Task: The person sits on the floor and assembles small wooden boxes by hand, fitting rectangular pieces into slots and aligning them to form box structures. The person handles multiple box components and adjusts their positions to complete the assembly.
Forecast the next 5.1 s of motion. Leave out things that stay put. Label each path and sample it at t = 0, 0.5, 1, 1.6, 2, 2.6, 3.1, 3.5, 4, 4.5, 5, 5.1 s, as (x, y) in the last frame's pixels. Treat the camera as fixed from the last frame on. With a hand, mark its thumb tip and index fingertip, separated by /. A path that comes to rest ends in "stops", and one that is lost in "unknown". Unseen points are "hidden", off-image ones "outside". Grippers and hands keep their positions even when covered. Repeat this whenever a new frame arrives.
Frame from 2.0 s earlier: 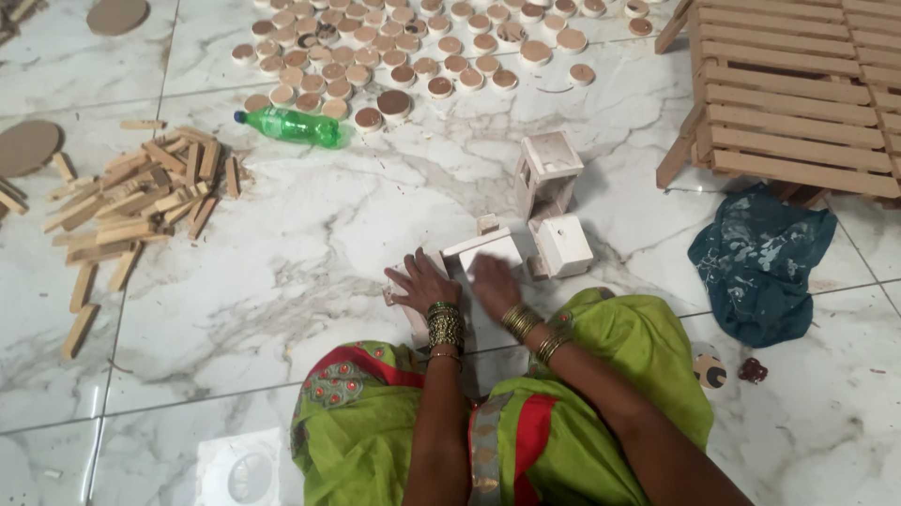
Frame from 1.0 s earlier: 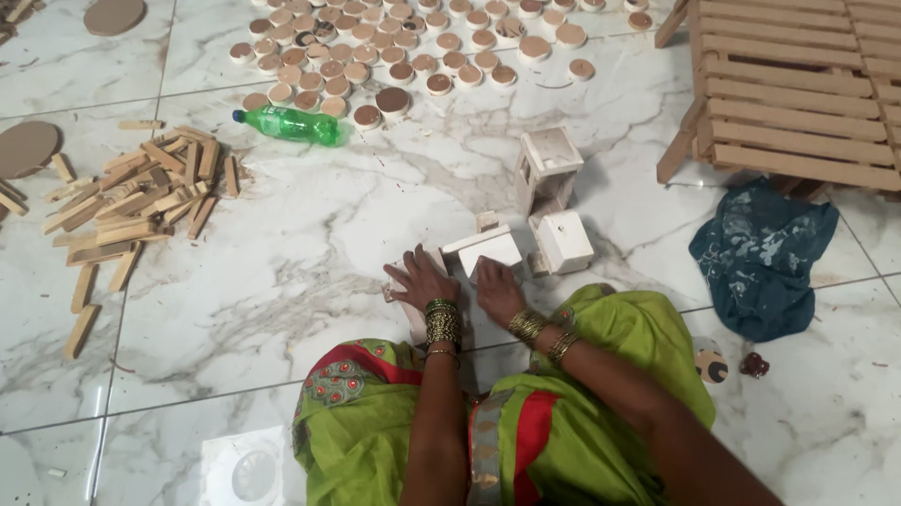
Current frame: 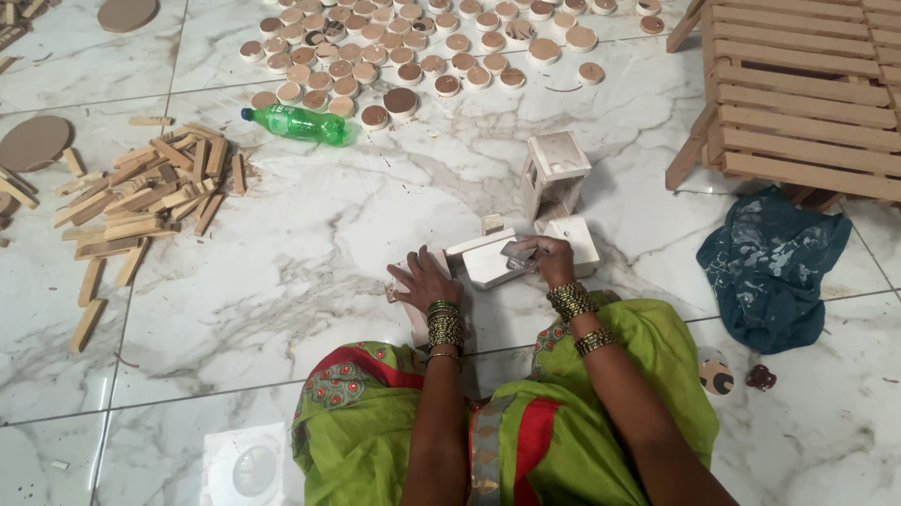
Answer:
white wooden box assembly: (466, 267) (466, 266) (465, 266) (465, 266) (465, 267) (466, 267) (467, 266) (464, 267) (453, 264) (437, 258) (443, 275) (444, 277)
piece of sandpaper: (518, 253) (525, 242) (507, 252) (479, 265) (474, 263) (488, 257) (512, 251) (500, 254) (530, 254) (505, 255) (484, 249) (484, 253)
left hand: (447, 282)/(419, 243) (447, 282)/(419, 242) (448, 280)/(419, 241) (449, 282)/(421, 245) (451, 280)/(420, 245) (446, 280)/(420, 242) (445, 279)/(420, 242) (445, 278)/(419, 241) (460, 281)/(386, 258) (444, 287)/(386, 265) (419, 239)/(393, 252) (430, 250)/(386, 235)
right hand: (529, 251)/(511, 239) (521, 239)/(535, 209) (497, 284)/(522, 236) (490, 276)/(476, 243) (494, 275)/(485, 245) (495, 279)/(482, 245) (509, 273)/(502, 236) (505, 271)/(490, 243) (530, 263)/(527, 227) (498, 251)/(490, 230) (498, 261)/(478, 234) (495, 269)/(483, 238)

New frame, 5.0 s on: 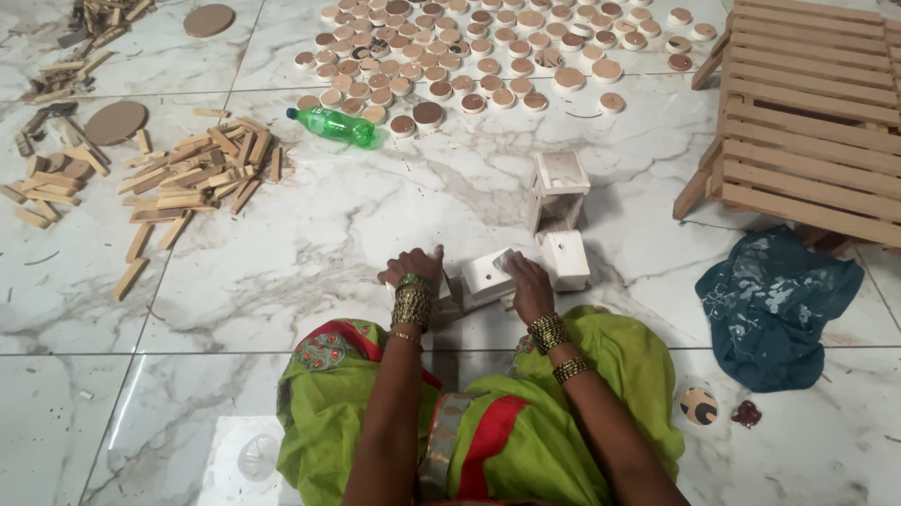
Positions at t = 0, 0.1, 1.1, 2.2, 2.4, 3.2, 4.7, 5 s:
white wooden box assembly: (462, 281) (463, 284) (476, 285) (477, 281) (477, 279) (480, 278) (487, 283) (482, 277)
piece of sandpaper: (504, 261) (503, 265) (507, 284) (508, 270) (505, 257) (494, 276) (500, 285) (495, 258)
left hand: (443, 245)/(418, 255) (452, 256)/(414, 237) (460, 274)/(440, 253) (461, 272)/(443, 251) (461, 268)/(442, 247) (469, 265)/(450, 245) stops
right hand: (517, 275)/(500, 246) (513, 282)/(504, 251) (512, 298)/(498, 264) (509, 297)/(499, 262) (517, 284)/(503, 255) (487, 296)/(481, 268) (516, 301)/(482, 279) (529, 290)/(497, 255)

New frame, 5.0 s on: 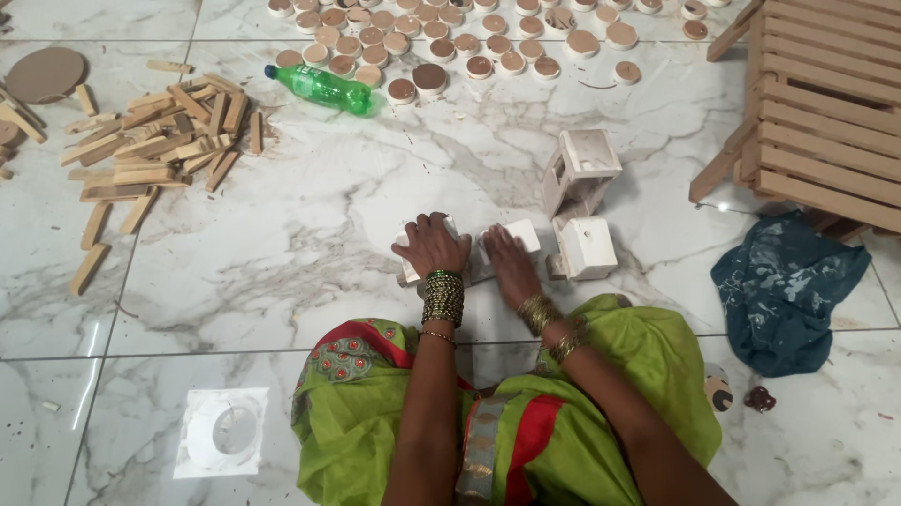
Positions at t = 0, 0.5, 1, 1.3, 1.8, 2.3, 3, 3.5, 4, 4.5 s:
white wooden box assembly: (474, 253) (476, 254) (475, 250) (471, 243) (474, 237) (473, 242) (472, 245) (466, 247) (448, 258) (453, 264)
piece of sandpaper: (489, 233) (486, 232) (484, 230) (483, 229) (487, 235) (485, 240) (517, 244) (539, 247) (496, 205) (475, 238)
left hand: (464, 239)/(441, 220) (464, 239)/(442, 220) (465, 238)/(441, 220) (464, 231)/(438, 217) (465, 224)/(440, 209) (464, 231)/(437, 216) (468, 226)/(438, 204) (461, 261)/(434, 197) (431, 249)/(390, 214) (434, 259)/(409, 223)
right hand: (523, 266)/(491, 230) (526, 253)/(517, 219) (519, 257)/(503, 220) (484, 252)/(475, 217) (477, 249)/(470, 215) (480, 253)/(472, 220) (506, 281)/(504, 256) (548, 260)/(536, 225) (512, 217)/(498, 186) (486, 257)/(468, 225)

